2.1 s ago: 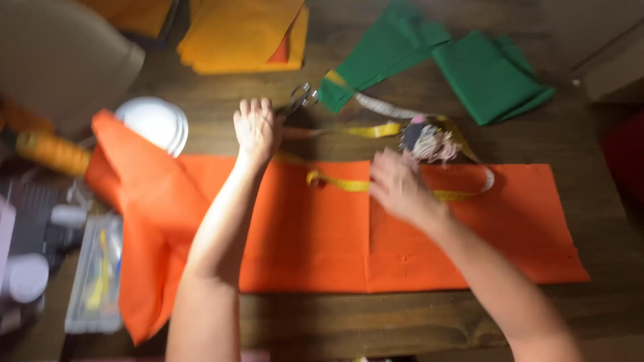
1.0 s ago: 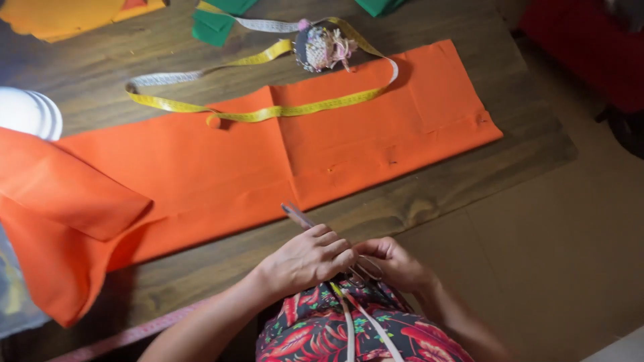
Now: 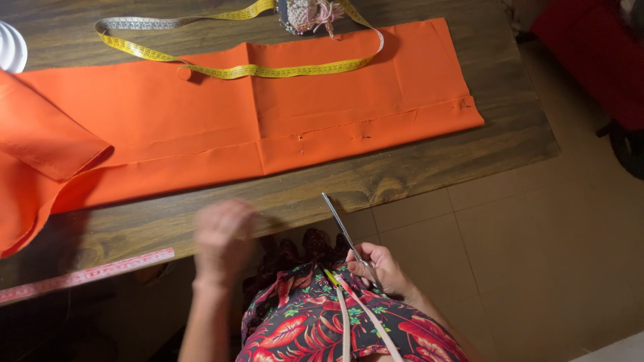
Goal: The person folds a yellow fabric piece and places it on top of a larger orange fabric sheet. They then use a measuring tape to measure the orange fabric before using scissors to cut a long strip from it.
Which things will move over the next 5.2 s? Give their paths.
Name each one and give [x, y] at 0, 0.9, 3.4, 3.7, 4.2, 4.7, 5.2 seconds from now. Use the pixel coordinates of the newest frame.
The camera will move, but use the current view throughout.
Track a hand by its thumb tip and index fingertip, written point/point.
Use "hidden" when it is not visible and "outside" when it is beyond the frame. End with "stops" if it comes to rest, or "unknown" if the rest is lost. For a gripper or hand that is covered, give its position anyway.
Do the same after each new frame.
metal scissors: [349, 239] [348, 235] [232, 14] stops
yellow fabric piece: hidden hidden outside [212, 134] [237, 191] [216, 185] [178, 176]
yellow fabric piece: hidden hidden hidden [97, 31] [142, 70] [124, 65] [92, 97]
left hand: [246, 213]/[253, 214] [150, 192]/[120, 183] [126, 205]/[131, 202] [195, 144]/[219, 143] [196, 141]/[190, 137] [183, 139]/[112, 91] [144, 123]/[152, 123]
right hand: [348, 266]/[350, 261] [339, 255]/[351, 258] outside [228, 176]/[233, 175] [234, 161]/[232, 157] [203, 115]/[201, 110] [164, 97]/[163, 70]

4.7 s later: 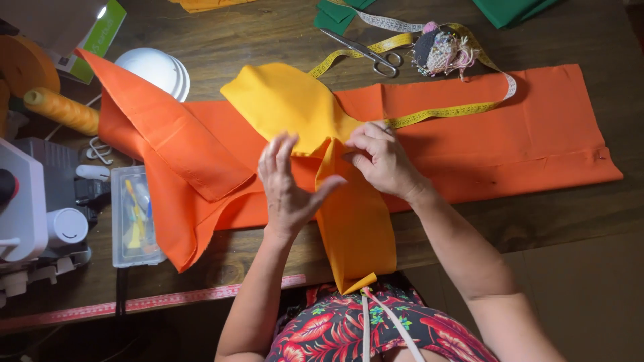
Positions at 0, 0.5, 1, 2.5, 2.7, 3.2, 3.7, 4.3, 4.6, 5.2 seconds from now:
yellow fabric piece: [354, 221] [344, 219] [341, 238] [345, 246] [346, 253] [340, 238] [344, 233] [342, 226] stops
yellow fabric piece: [287, 106] [286, 136] [299, 144] [304, 149] [308, 152] [306, 152] [316, 169] [329, 172] stops
left hand: [342, 181]/[295, 136] [315, 165]/[320, 165] [317, 196]/[314, 194] [320, 205]/[325, 197] [309, 209]/[319, 205] [288, 201]/[291, 199] [351, 88]/[356, 81] [461, 55]/[455, 32] [437, 29]/[460, 13] [440, 53]/[452, 50]
right hand: [347, 153]/[347, 149] [344, 145]/[352, 123] [322, 201]/[322, 187] [327, 206]/[337, 186] [326, 211]/[335, 205] [347, 186]/[351, 189] [349, 190]/[347, 188] [340, 195]/[354, 201] stops

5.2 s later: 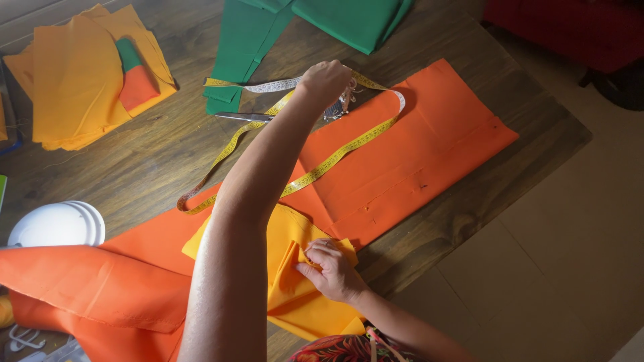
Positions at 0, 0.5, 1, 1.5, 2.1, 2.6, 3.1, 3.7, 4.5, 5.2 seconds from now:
yellow fabric piece: [310, 294] [312, 294] [316, 309] [318, 316] [399, 338] [544, 305] [480, 221] [460, 199] stops
yellow fabric piece: [284, 227] [285, 227] [247, 224] [225, 192] [180, 175] stops
left hand: [331, 93]/[340, 86] [330, 85]/[334, 86] [289, 253]/[287, 252] [172, 207]/[176, 207] [423, 348]/[408, 322] outside/[475, 356] [405, 236]/[405, 255] [395, 220]/[390, 233] stops
right hand: [296, 265]/[308, 264] [297, 260]/[314, 264] [305, 257]/[312, 255] [342, 280]/[334, 272] [434, 335]/[436, 324] [640, 270]/[631, 257] [548, 152]/[547, 149] [506, 135]/[517, 133] stops

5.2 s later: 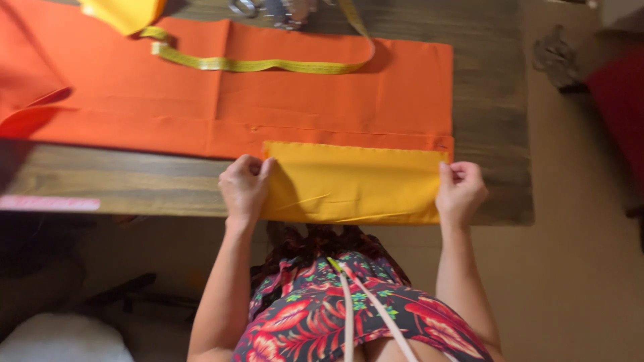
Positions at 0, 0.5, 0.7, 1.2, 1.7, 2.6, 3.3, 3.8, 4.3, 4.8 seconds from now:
yellow fabric piece: [352, 184] [300, 192] [211, 190] [152, 176] [149, 175] [145, 176] [291, 180] [347, 184] stops
left hand: [271, 161]/[261, 166] [200, 171]/[196, 178] [106, 170]/[103, 176] [58, 145]/[49, 153] [53, 143]/[47, 153] [61, 145]/[52, 151] [206, 164]/[201, 164] [269, 158]/[263, 163] stops
right hand: [445, 164]/[454, 168] [394, 180]/[402, 182] [309, 179]/[319, 175] [248, 160]/[260, 164] [249, 159]/[254, 159] [241, 160]/[244, 157] [404, 172]/[406, 174] [448, 169]/[450, 171] [450, 169]/[448, 173] [446, 173]/[450, 173]

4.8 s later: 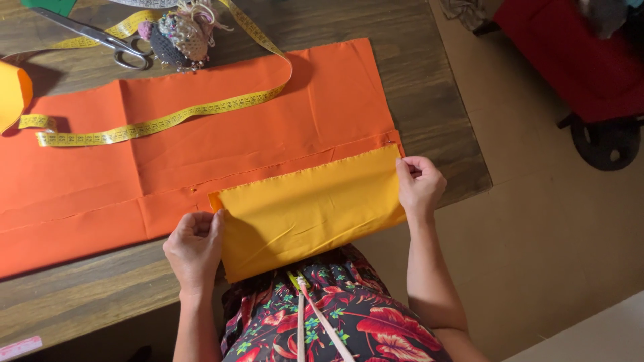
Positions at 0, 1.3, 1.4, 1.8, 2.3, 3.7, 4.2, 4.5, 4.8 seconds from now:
yellow fabric piece: [310, 211] [311, 213] [310, 212] [310, 211] [317, 208] [93, 283] [96, 279] [96, 279] [105, 273]
left hand: [217, 213]/[213, 220] [218, 215]/[213, 221] [217, 215]/[214, 221] [217, 215]/[212, 221] [219, 216]/[212, 219] outside outside outside outside
right hand: [399, 164]/[403, 162] [399, 163]/[403, 162] [398, 164]/[403, 162] [398, 163]/[403, 162] [401, 160]/[407, 159] [203, 226]/[217, 230] [195, 222]/[199, 220] [200, 227]/[202, 221] [205, 226]/[205, 219]

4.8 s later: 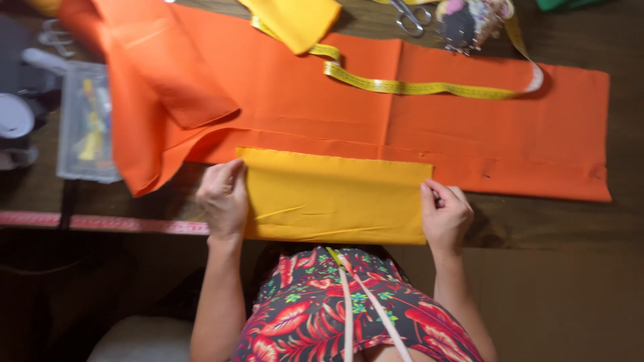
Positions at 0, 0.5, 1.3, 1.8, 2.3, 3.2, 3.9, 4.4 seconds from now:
yellow fabric piece: [334, 196] [341, 196] [308, 199] stops
left hand: [243, 166]/[241, 162] [265, 175]/[239, 161] [295, 180]/[271, 160] [298, 180]/[273, 160] [299, 177]/[277, 160] [227, 171]/[195, 162] [234, 145]/[191, 156] [237, 141]/[201, 139]
right hand: [423, 188]/[428, 183] [427, 184]/[430, 182] [476, 26]/[481, 14] [473, 14]/[481, 9] [236, 133]/[234, 131] [233, 132]/[237, 133] [234, 136]/[238, 136] [235, 127]/[242, 128]

